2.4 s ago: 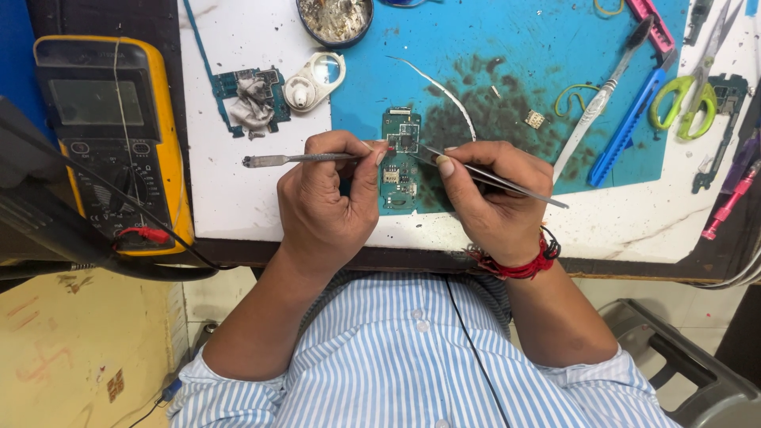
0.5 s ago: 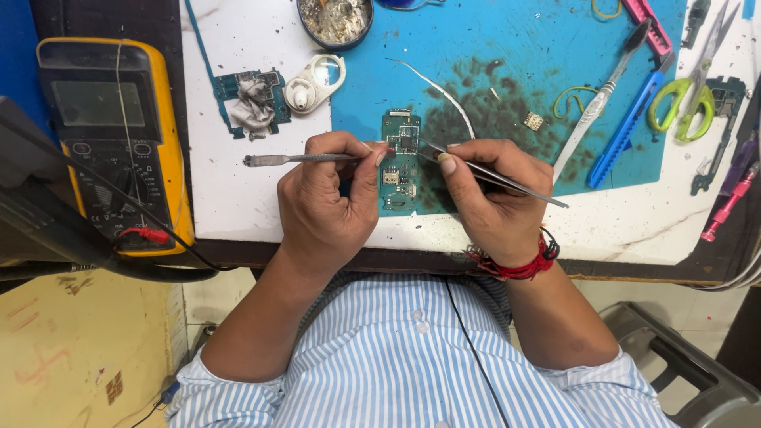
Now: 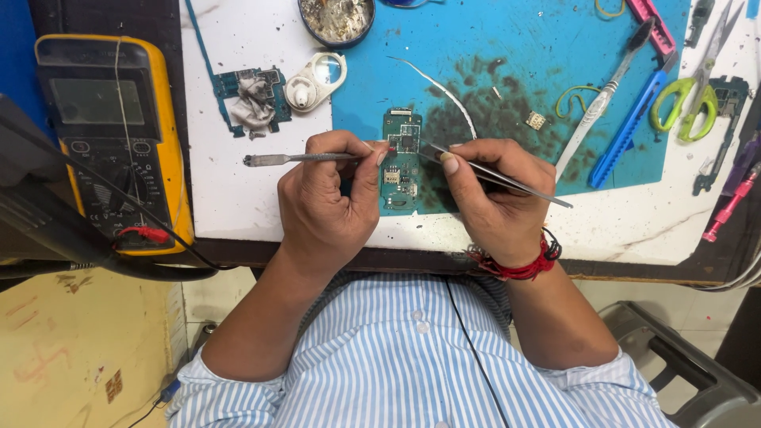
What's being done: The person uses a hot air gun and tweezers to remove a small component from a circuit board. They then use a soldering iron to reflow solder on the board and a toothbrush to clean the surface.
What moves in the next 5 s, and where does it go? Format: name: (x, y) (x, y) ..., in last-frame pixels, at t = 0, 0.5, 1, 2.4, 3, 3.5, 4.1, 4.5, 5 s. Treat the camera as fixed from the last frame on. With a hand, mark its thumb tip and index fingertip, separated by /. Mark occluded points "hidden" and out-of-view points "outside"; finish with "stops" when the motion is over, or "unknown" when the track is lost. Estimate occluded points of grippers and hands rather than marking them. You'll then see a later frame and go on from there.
green phone circuit board: (401, 160) (401, 160) (401, 160) (401, 160) (406, 157) (414, 159) (417, 154) (423, 153) (424, 154)
metal tweezers: (495, 176) (491, 176) (494, 175) (559, 199) outside outside outside stops
thin metal spudger: (313, 157) (312, 158) (311, 158) (287, 92) stops
grey and white toothbrush: (599, 102) (599, 102) (599, 102) (599, 102) (599, 102) (645, 102) (467, 193) (444, 181) (450, 184)
left hand: (380, 150)/(359, 147) (378, 150)/(358, 147) (378, 149)/(360, 147) (426, 200)/(419, 177) (430, 210)/(379, 200) (412, 198)/(403, 148) (411, 192)/(395, 145) (409, 188)/(402, 149) (416, 192)/(408, 170)
right hand: (451, 156)/(457, 149) (450, 157)/(455, 151) (451, 156)/(456, 151) (447, 189)/(459, 175) (580, 85)/(605, 29) (617, 129)/(649, 107) (466, 219)/(453, 178) (457, 221)/(445, 177) (458, 221)/(447, 172)

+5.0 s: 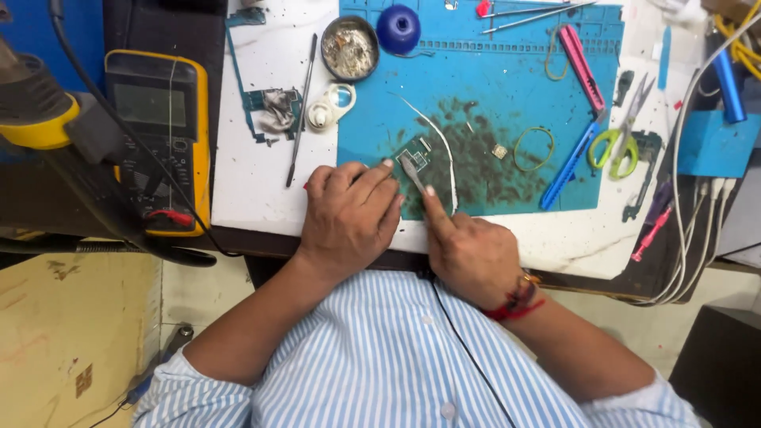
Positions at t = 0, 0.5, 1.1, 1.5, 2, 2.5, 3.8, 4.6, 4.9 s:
green phone circuit board: (405, 165) (406, 162) (397, 156) (402, 165) (393, 153) (392, 148) (390, 152) stops
grey and white toothbrush: (426, 193) (421, 184) (421, 186) (427, 194) (420, 181) (418, 177) (444, 161) (423, 173) (428, 183)
right hand: (431, 225)/(423, 182) (430, 224)/(423, 182) (435, 234)/(425, 188) (436, 228)/(425, 181) (435, 220)/(420, 173) (430, 214)/(418, 170) (442, 174)/(444, 137) (426, 202)/(423, 170) (430, 208)/(425, 176)

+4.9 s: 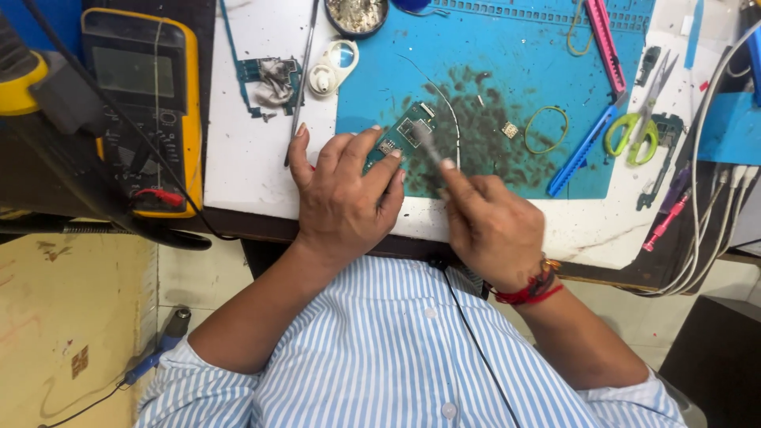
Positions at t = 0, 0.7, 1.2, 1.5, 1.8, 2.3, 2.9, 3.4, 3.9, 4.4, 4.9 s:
green phone circuit board: (401, 137) (409, 143) (412, 143) (413, 141) (408, 142) (414, 144) (414, 137) (414, 129) (409, 118) (415, 123) (414, 122)
grey and white toothbrush: (444, 170) (439, 156) (462, 174) (443, 159) (439, 152) (448, 154) (517, 149) (463, 179) (423, 157) (422, 155) (431, 174)
left hand: (401, 175)/(392, 155) (409, 192)/(389, 141) (422, 179)/(383, 90) (425, 179)/(386, 85) (424, 179)/(388, 89) (425, 180)/(388, 89) (425, 182)/(391, 93) (418, 161)/(396, 98) (392, 155)/(387, 137) (398, 162)/(388, 144) (401, 160)/(387, 141)
right hand: (444, 197)/(440, 162) (442, 165)/(446, 126) (458, 190)/(465, 161) (458, 189)/(448, 161) (460, 188)/(445, 159) (458, 177)/(444, 153) (516, 165)/(519, 140) (460, 199)/(465, 165) (438, 199)/(427, 159) (436, 200)/(423, 154) (438, 209)/(426, 163)

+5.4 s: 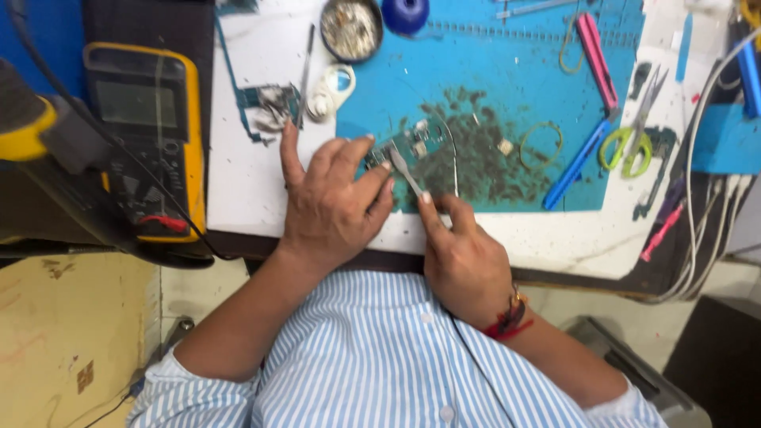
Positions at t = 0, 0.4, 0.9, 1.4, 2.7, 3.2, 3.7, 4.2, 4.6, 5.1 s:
grey and white toothbrush: (423, 199) (419, 187) (426, 197) (422, 190) (421, 186) (429, 202) (419, 181) stops

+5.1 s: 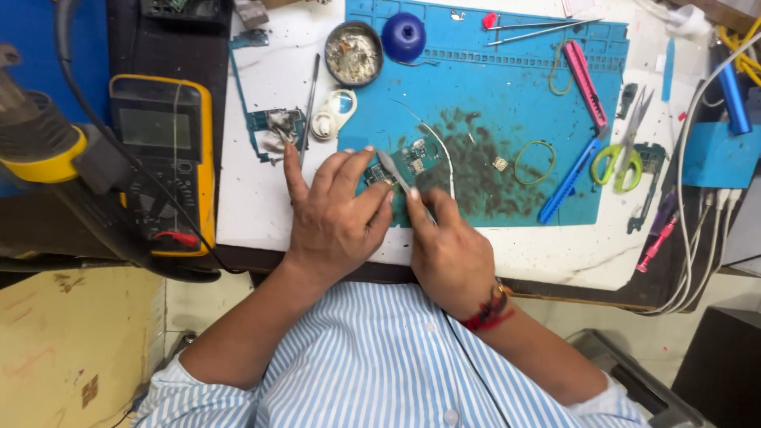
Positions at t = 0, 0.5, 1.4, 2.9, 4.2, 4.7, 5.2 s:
green phone circuit board: (403, 163) (406, 164) (408, 170) (399, 165) (405, 170) (418, 179) (417, 186)
grey and white toothbrush: (411, 194) (422, 209) (424, 216) (446, 220) (504, 182) (529, 146) (529, 146)
left hand: (393, 197)/(384, 185) (392, 196)/(382, 185) (391, 197)/(383, 184) (390, 197)/(379, 154) (404, 195)/(390, 152) (404, 204)/(403, 162) (407, 208)/(404, 178)
right hand: (427, 237)/(415, 195) (429, 238)/(418, 196) (428, 240)/(415, 196) (449, 238)/(451, 215) (508, 199)/(516, 173) (508, 176)/(515, 162) (544, 145)/(552, 139)

